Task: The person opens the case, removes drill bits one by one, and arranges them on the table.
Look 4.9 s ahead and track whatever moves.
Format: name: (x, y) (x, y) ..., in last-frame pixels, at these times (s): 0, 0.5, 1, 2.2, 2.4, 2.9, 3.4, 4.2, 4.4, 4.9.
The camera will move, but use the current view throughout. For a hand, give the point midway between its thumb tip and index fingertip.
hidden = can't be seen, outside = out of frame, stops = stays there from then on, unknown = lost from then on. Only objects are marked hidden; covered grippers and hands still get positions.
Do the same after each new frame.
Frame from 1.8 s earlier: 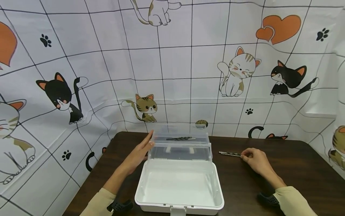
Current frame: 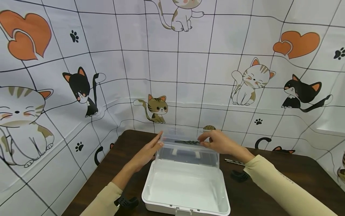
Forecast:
dark twist drill bit: (191, 142) (193, 143) (195, 143) (225, 141) (230, 145) (237, 164) stops
right hand: (197, 142) (199, 145) (200, 144) (229, 142) (237, 148) (242, 165) (240, 165) (240, 165) (240, 165) (242, 161)

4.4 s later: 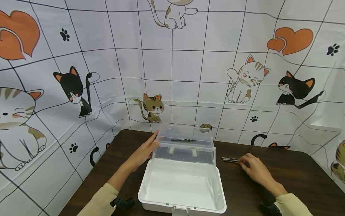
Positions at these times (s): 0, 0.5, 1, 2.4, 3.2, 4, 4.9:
slim dark drill bit: hidden (186, 140) (186, 140) (186, 140) (187, 141) (197, 141) (218, 138)
right hand: (236, 162) (238, 158) (223, 146) (190, 140) (194, 145) (199, 140) (220, 138)

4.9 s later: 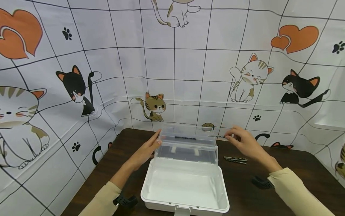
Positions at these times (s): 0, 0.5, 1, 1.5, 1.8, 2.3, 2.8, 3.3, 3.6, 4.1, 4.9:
slim dark drill bit: (221, 137) (233, 148) (236, 160) stops
thin silver drill bit: hidden hidden hidden hidden hidden hidden hidden (197, 143) (197, 144) (199, 144) (210, 137)
right hand: (222, 137) (238, 149) (241, 161) (240, 162) (239, 164) (239, 160) (220, 140) (201, 144) (202, 145) (204, 146) (215, 137)

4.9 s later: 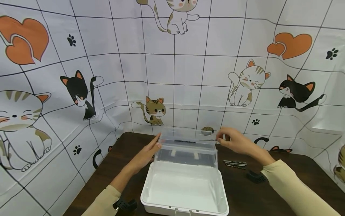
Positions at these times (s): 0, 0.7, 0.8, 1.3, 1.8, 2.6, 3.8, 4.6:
thin silver drill bit: (209, 140) (237, 155) (237, 158) (235, 166) stops
right hand: (214, 140) (242, 156) (243, 159) (240, 166) (240, 167) (241, 166) (222, 144) (195, 142)

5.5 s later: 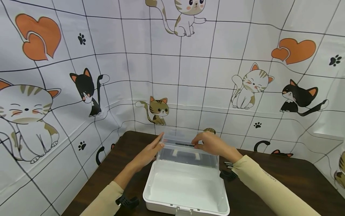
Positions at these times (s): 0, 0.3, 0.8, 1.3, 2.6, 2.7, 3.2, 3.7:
thin black drill bit: (185, 145) (186, 145) (191, 143) (207, 142) (239, 167) (239, 167) (239, 170) (239, 171)
right hand: (191, 146) (191, 146) (197, 141) (214, 141) (245, 169) stops

